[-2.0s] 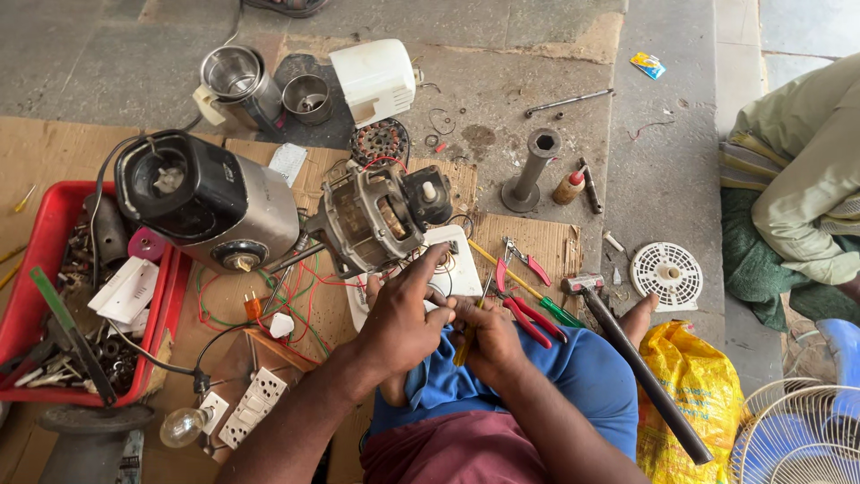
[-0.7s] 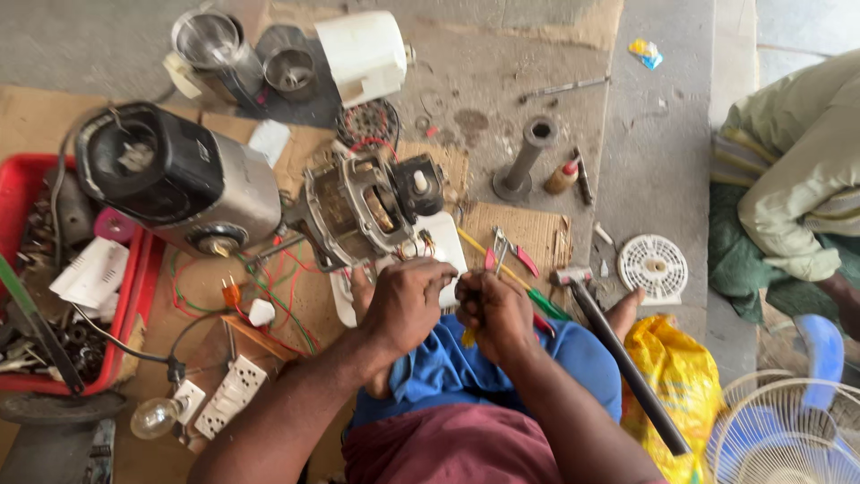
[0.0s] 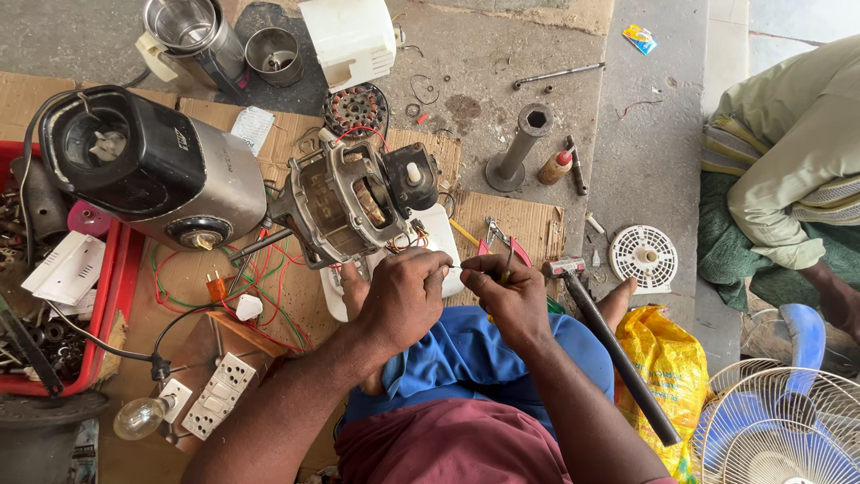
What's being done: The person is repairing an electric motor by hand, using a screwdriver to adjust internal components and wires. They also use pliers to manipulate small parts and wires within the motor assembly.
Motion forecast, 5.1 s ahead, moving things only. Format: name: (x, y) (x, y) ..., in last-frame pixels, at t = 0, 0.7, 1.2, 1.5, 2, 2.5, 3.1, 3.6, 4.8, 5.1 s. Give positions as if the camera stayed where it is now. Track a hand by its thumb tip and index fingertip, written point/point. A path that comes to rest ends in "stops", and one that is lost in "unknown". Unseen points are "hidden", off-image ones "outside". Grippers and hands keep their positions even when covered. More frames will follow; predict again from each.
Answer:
yellow-handled small screwdriver: (504, 278) (495, 292) (481, 292) (479, 291) (488, 279) (476, 302) (469, 269) (486, 280) (470, 284) (468, 285)
small black connector with wires: (418, 229) (418, 229) (418, 229) (418, 229) (418, 229) (418, 229) (432, 259) (441, 271) (439, 266) (435, 268)
left hand: (445, 267)/(448, 267) (443, 265)/(446, 253) (445, 267)/(447, 263) (444, 268)/(446, 265) (442, 270)/(445, 266) (426, 283)/(428, 280) (418, 305)/(422, 295) (430, 290)/(429, 288) (418, 280)/(423, 266) (418, 275)/(415, 276)
right hand: (467, 276)/(465, 269) (483, 259)/(473, 257) (476, 260)/(461, 260) (471, 260)/(460, 261) (467, 261)/(460, 263) (462, 254)/(451, 246) (431, 271)/(426, 243) (456, 269)/(446, 249) stops

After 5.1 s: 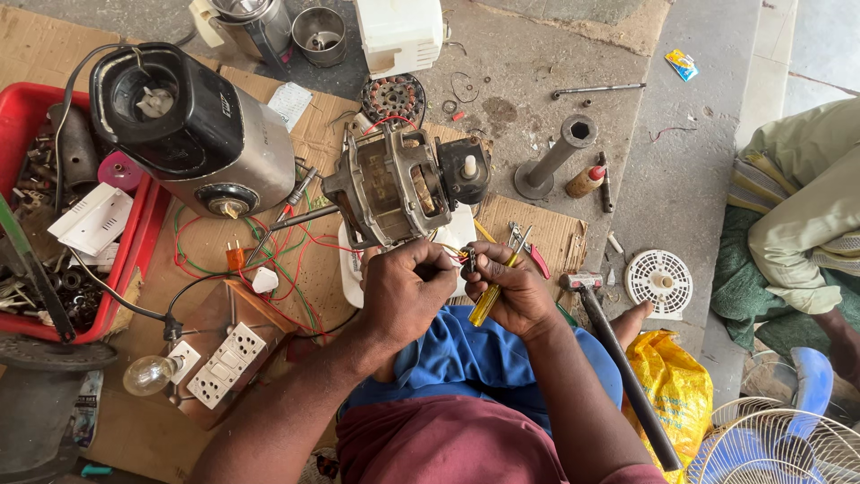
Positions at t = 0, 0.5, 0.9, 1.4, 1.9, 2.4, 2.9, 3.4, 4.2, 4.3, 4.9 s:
small black connector with wires: (469, 262) (466, 262) (467, 262) (462, 261) (466, 260) (458, 264) (457, 263) (449, 269) stops
left hand: (453, 268)/(450, 268) (455, 266)/(445, 271) (455, 268)/(445, 271) (453, 264)/(444, 269) (456, 282)/(451, 260) (434, 268)/(432, 260) (442, 263)/(447, 261) (437, 262)/(442, 257) stops
right hand: (483, 261)/(477, 248) (480, 261)/(469, 250) (478, 263)/(470, 252) (475, 264)/(467, 250) (480, 261)/(473, 250) (472, 268)/(464, 256) (470, 264)/(461, 258) (460, 268)/(470, 272) (501, 304)/(502, 284) (499, 303)/(500, 284) (499, 297)/(498, 283)

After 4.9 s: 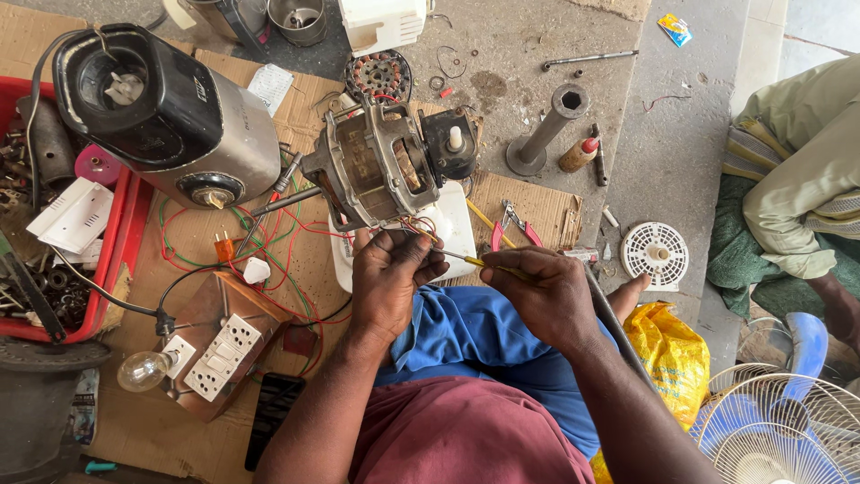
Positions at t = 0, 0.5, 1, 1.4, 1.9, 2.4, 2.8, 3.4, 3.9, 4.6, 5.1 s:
yellow-handled small screwdriver: (486, 265) (476, 269) (473, 272) (481, 270) (480, 267) (465, 271) (476, 271) (471, 268) (469, 282) (475, 293) (473, 292)
left hand: (423, 239)/(426, 236) (421, 238)/(425, 238) (419, 238)/(423, 238) (417, 236)/(421, 234) (417, 235)/(422, 235) (418, 234)/(423, 233) (419, 238)/(424, 239) (422, 238)/(425, 236) (421, 243)/(425, 240) (418, 250)/(426, 253) (416, 250)/(422, 255)
right hand: (491, 277)/(489, 263) (480, 271)/(480, 283) (481, 266)/(480, 292) (479, 289)/(480, 264) (481, 278)/(481, 262) (466, 272)/(470, 279) (471, 278)/(476, 261) (471, 279)/(475, 264) (469, 295)/(465, 271) (481, 308)/(474, 288) (482, 304)/(474, 289)

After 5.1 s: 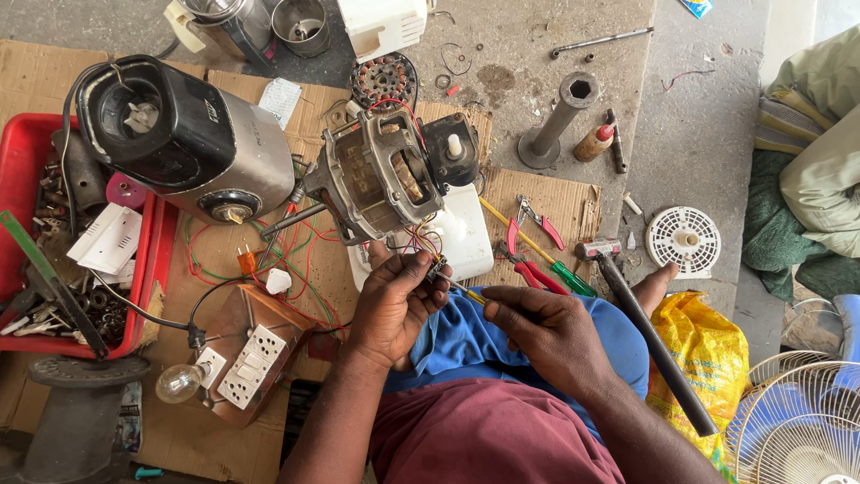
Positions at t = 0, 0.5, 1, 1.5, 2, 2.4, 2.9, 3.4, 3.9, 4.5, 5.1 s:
yellow-handled small screwdriver: (481, 298) (480, 300) (455, 291) (472, 295) (471, 288) (473, 296) (475, 290) (471, 300) (471, 287) (468, 289) (490, 270)
small black connector with wires: (434, 270) (434, 270) (422, 265) (428, 259) (429, 261) (430, 258) (430, 259) (430, 262) (426, 258) (426, 255) (454, 250)
left hand: (421, 258)/(428, 263) (423, 259)/(428, 262) (420, 257)/(424, 263) (426, 251)/(428, 253) (428, 253)/(432, 258) (429, 250)/(432, 254) (429, 250)/(433, 258) (431, 249)/(436, 253) (426, 251)/(427, 258) (422, 248)/(427, 251) (441, 253)/(442, 244)
right hand: (490, 311)/(483, 295) (476, 315)/(472, 288) (470, 311)/(452, 287) (467, 308)/(467, 286) (470, 298)/(474, 282) (479, 286)/(471, 291) (469, 298)/(473, 282) (473, 286)/(466, 294) (467, 301)/(470, 281) (467, 295)/(457, 293) (466, 230)/(461, 251)

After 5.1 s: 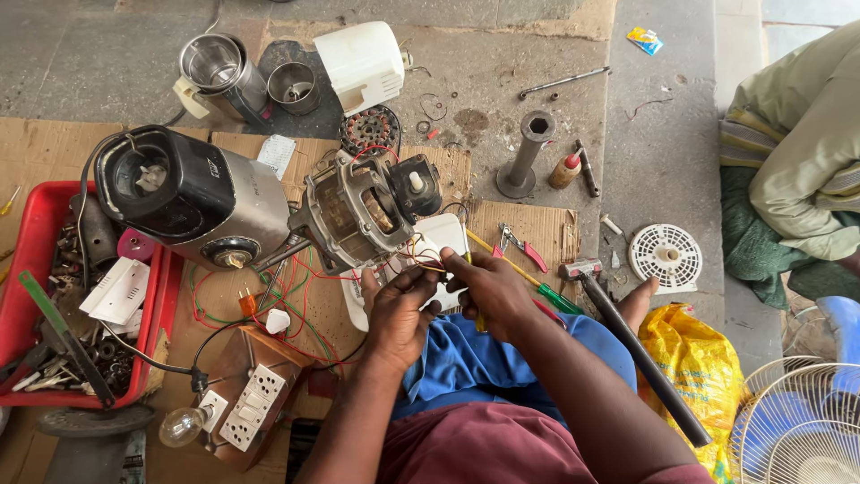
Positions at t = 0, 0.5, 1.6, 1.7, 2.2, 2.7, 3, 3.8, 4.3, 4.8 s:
yellow-handled small screwdriver: (474, 289) (478, 247) (466, 245) (460, 243) (456, 242) (454, 240) (457, 238) (469, 256) (470, 258) (476, 266)
small black connector with wires: (441, 273) (443, 247) (411, 247) (407, 247) (409, 241) (408, 242) (409, 244) (416, 255) stops
left hand: (430, 276)/(431, 268) (427, 246)/(414, 248) (412, 263)/(393, 240) (410, 262)/(392, 241) (416, 256)/(396, 242) (375, 272)/(357, 254) (330, 252)/(358, 220) (370, 239)/(375, 217) (409, 259)/(394, 237) (406, 261)/(359, 236)
right hand: (449, 253)/(446, 273) (445, 249)/(454, 240) (436, 254)/(426, 245) (434, 250)/(425, 239) (426, 245)/(422, 232) (420, 249)/(418, 241) (422, 248)/(421, 240) (428, 261)/(428, 248) (434, 266)/(439, 250) (481, 283)/(480, 263)

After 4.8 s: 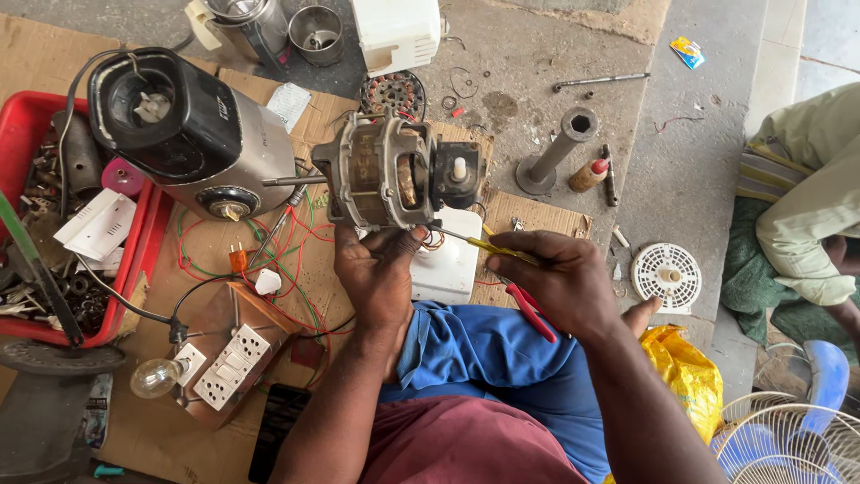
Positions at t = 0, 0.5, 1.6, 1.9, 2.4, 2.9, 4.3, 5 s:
yellow-handled small screwdriver: (492, 246) (491, 238) (485, 240) (486, 238) (484, 230) stops
left hand: (422, 230)/(374, 198) (419, 230)/(375, 209) (434, 241)/(413, 212) (437, 237)/(421, 212) (432, 232)/(412, 201) (422, 240)/(392, 201) stops
right hand: (496, 265)/(496, 244) (490, 256)/(491, 236) (486, 256)/(485, 238) (487, 252)/(488, 235) (485, 241)/(488, 225) (484, 240)/(486, 218) stops

